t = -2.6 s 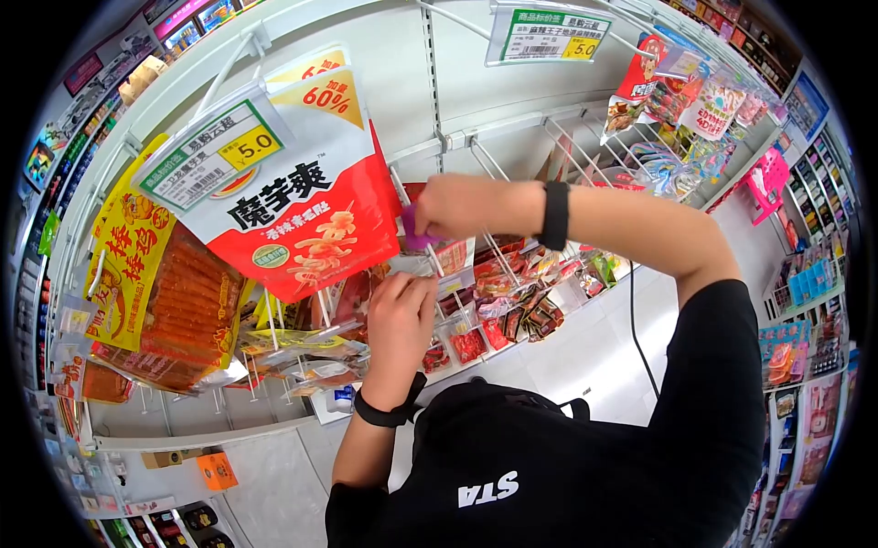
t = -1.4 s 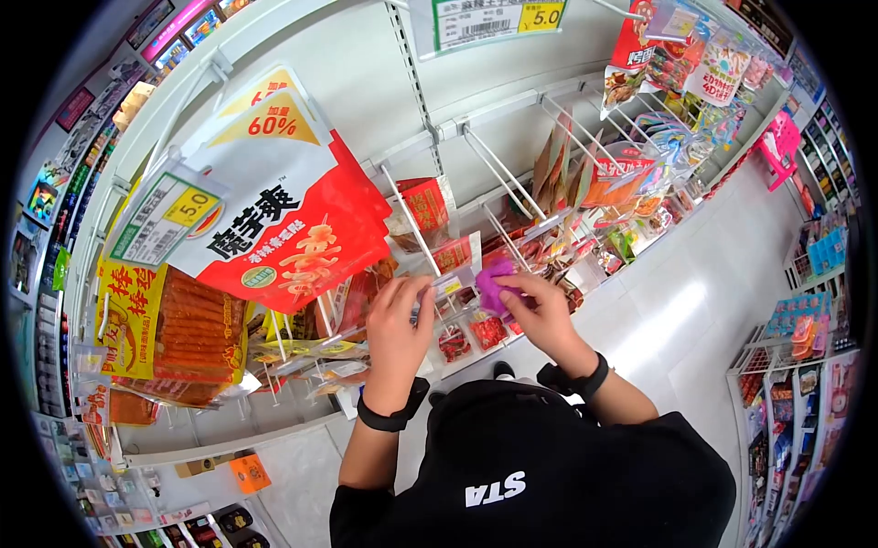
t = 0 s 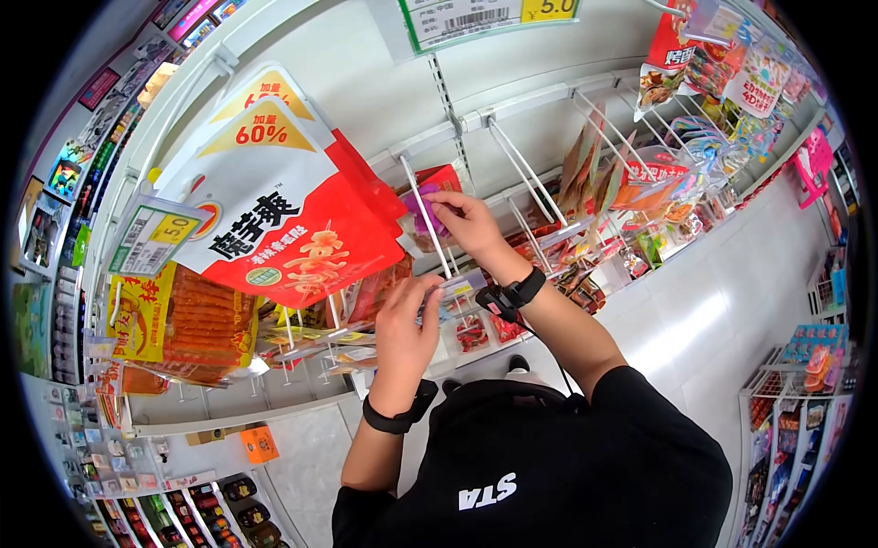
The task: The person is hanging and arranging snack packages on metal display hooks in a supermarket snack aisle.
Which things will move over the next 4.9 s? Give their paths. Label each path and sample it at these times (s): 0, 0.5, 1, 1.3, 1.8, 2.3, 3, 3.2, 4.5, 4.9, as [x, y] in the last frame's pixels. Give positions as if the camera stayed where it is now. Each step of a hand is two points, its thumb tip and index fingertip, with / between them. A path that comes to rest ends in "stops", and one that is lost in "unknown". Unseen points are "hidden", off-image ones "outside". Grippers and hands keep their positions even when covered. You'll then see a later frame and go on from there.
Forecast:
purple cleaning cloth: [425, 210] [439, 257] [429, 237] [433, 241] [453, 255] [584, 281] [506, 152] [500, 137] [492, 130] [564, 192]
left hand: [437, 289]/[435, 278] [435, 288]/[436, 277] [438, 287]/[435, 277] [437, 290]/[436, 278] [437, 290]/[436, 277] [443, 298]/[438, 279] [577, 226]/[573, 215] [577, 231]/[574, 220] [568, 235]/[568, 227] [566, 236]/[568, 226]
right hand: [432, 205]/[422, 196] [454, 262]/[443, 251] [446, 228]/[435, 220] [445, 236]/[431, 227] [472, 263]/[456, 247] [603, 291]/[588, 276] [522, 153]/[504, 150] [522, 145]/[504, 143] [512, 130]/[495, 133] [592, 202]/[572, 197]

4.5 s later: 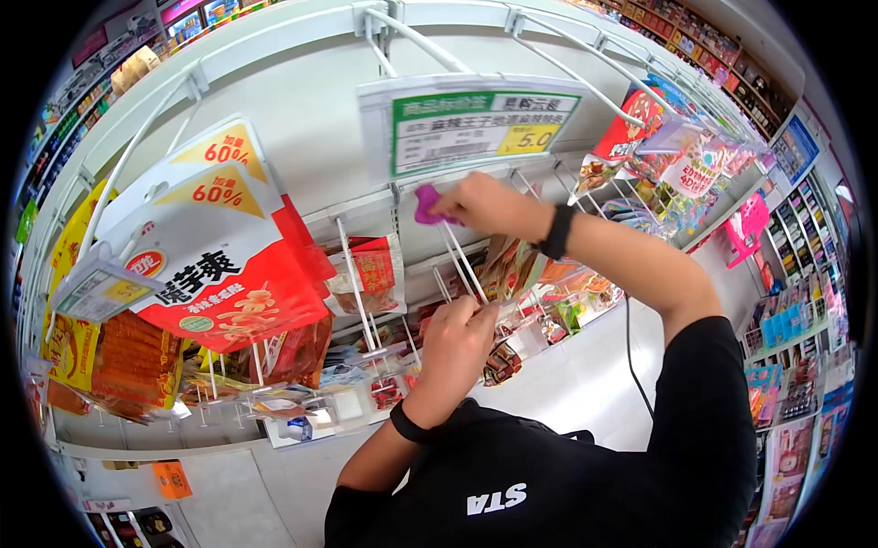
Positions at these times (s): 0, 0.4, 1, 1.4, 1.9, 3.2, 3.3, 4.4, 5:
purple cleaning cloth: [431, 204] [493, 275] [476, 284] [452, 254] [461, 284] [449, 267] [457, 287] [459, 285] [545, 348]
right hand: [450, 207]/[433, 208] [518, 285]/[500, 279] [486, 297]/[477, 278] [469, 258]/[459, 246] [481, 289]/[463, 284] [468, 265]/[453, 253] [478, 281]/[461, 268] [478, 293]/[465, 290] [562, 345]/[545, 330]

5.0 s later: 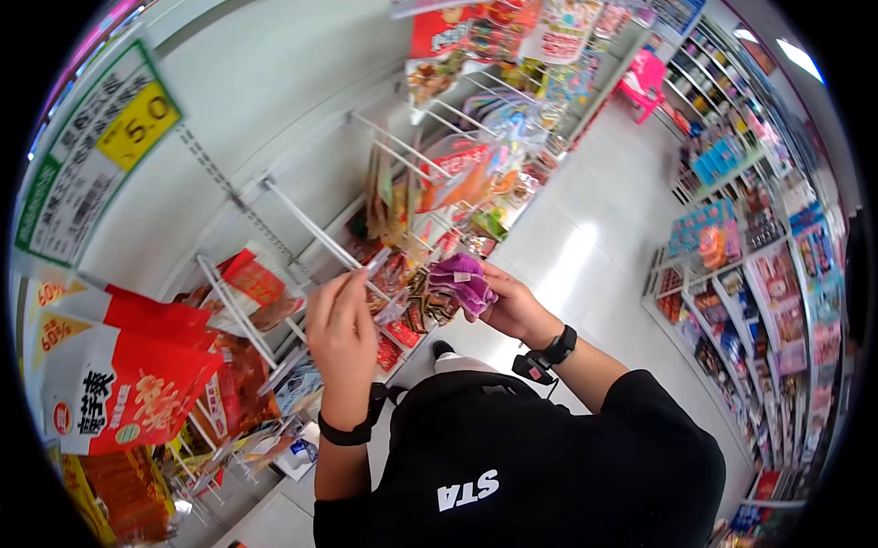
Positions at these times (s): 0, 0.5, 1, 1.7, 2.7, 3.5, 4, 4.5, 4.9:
purple cleaning cloth: [462, 282] [526, 187] [440, 162] [395, 144] [381, 136] [408, 155] [502, 166] [463, 188] [430, 175]
left hand: [368, 288]/[369, 269] [428, 269]/[434, 250] [468, 184]/[460, 175] [466, 184]/[461, 178] [465, 188]/[461, 179] [465, 187]/[461, 180] [462, 186]/[460, 176] [439, 184]/[433, 185] [415, 190]/[411, 190]
right hand: [479, 272]/[454, 263] [540, 214]/[532, 175] [466, 159]/[452, 155] [422, 143]/[396, 142] [397, 126]/[376, 130] [435, 146]/[410, 150] [523, 171]/[508, 157] [481, 203]/[468, 184] [451, 192]/[432, 171]

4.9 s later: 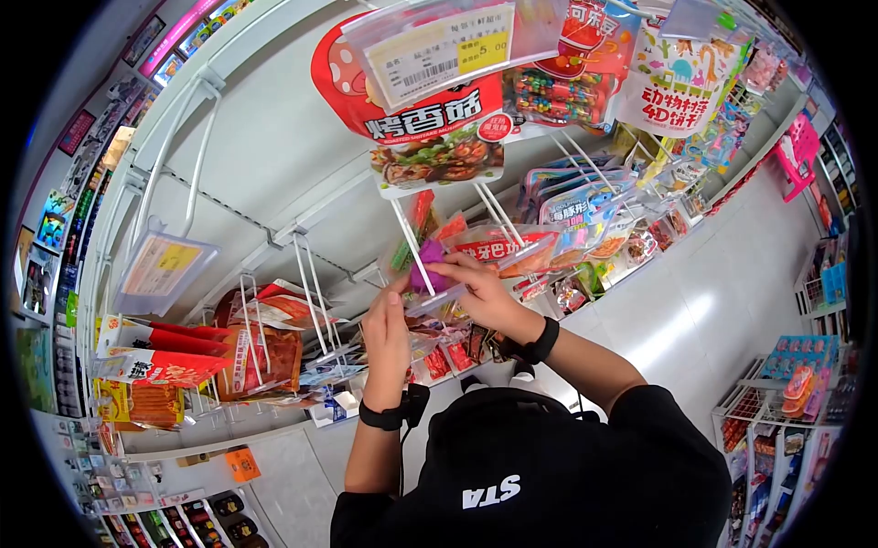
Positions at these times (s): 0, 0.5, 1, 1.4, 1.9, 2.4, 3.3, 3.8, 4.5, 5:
purple cleaning cloth: [428, 266] [429, 270] [404, 219] [398, 225] [415, 257] [409, 247] [434, 291] [537, 322] [501, 213] [501, 216]
left hand: [391, 289]/[403, 277] [378, 286]/[397, 265] [378, 298]/[386, 274] [388, 319]/[400, 300] [388, 382]/[402, 381] [394, 466]/[406, 468] [401, 428]/[405, 426] [428, 386]/[432, 385] [534, 258]/[528, 236] [523, 262]/[529, 246]
right hand: [452, 286]/[427, 264] [458, 288]/[429, 267] [421, 232]/[405, 212] [412, 219]/[398, 200] [432, 270]/[417, 249] [419, 256]/[409, 237] [451, 299]/[443, 271] [555, 328]/[536, 308] [523, 214]/[504, 211] [518, 219]/[497, 217]

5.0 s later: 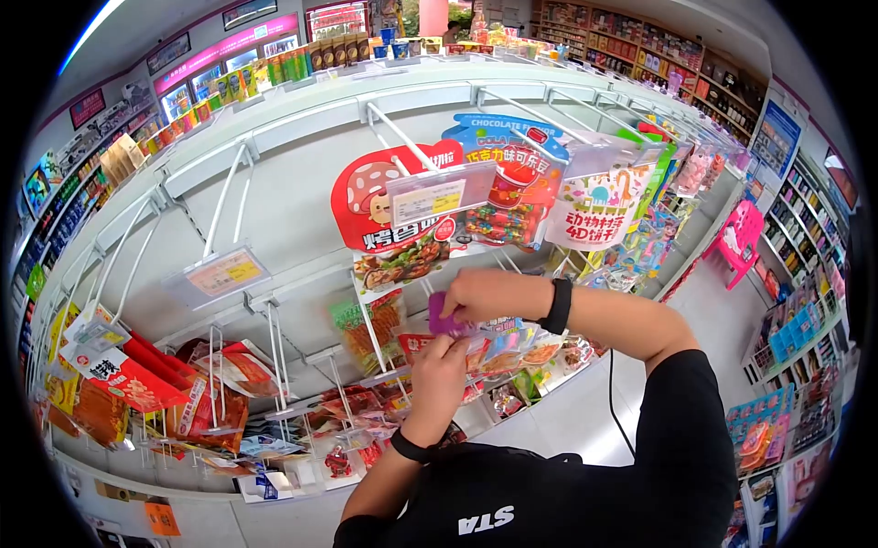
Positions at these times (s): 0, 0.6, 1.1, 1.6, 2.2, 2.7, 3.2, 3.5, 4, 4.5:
purple cleaning cloth: [444, 314] [445, 318] [420, 271] [434, 302] [428, 290] [509, 344] [465, 340] [454, 337] [439, 324] [439, 322]
red and orange spicy strip packet: [423, 349] [423, 349] [423, 349] [423, 349] [423, 349] [423, 349] [432, 348] [433, 352] [417, 336] [417, 318]
left hand: [460, 351]/[466, 338] [458, 357]/[462, 335] [455, 359]/[462, 338] [457, 360]/[459, 338] [456, 359]/[463, 338] [457, 352]/[459, 331] [445, 427]/[447, 406] [390, 463]/[389, 456] [389, 529]/[391, 528] [388, 526]/[391, 526]
right hand: [458, 317]/[441, 315] [465, 328]/[446, 328] [426, 264]/[412, 264] [458, 308]/[436, 308] [445, 294]/[427, 293] [528, 351]/[512, 340] [468, 346]/[459, 334] [468, 344]/[454, 323] [446, 322]/[433, 313] [428, 289]/[423, 282]

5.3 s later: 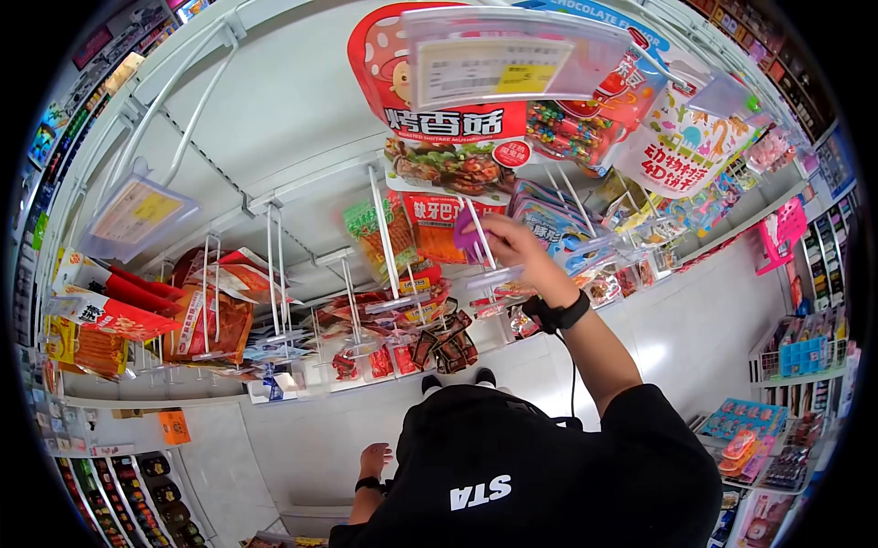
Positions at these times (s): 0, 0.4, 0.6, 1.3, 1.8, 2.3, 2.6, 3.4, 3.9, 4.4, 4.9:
purple cleaning cloth: [472, 234] [467, 220] [464, 214] [569, 312] [585, 215] [565, 175] [568, 186] [536, 162] [568, 200] [619, 202] [611, 293]
left hand: [383, 441]/[387, 441] [384, 445]/[388, 445] [383, 445]/[387, 445] [385, 411]/[387, 410] [429, 416]/[432, 415] [440, 433]/[440, 430] [430, 418]/[430, 416] [423, 412]/[424, 408] [421, 407]/[422, 404] [456, 353]/[458, 345] [557, 255]/[553, 223]
right hand: [480, 233]/[467, 225] [464, 187]/[458, 171] [473, 215]/[459, 207] [576, 324]/[571, 301] [615, 234]/[594, 227] [588, 190]/[567, 172] [603, 212]/[575, 192] [545, 166]/[537, 148] [587, 221]/[571, 202] [639, 222]/[623, 204] [629, 304]/[621, 291]

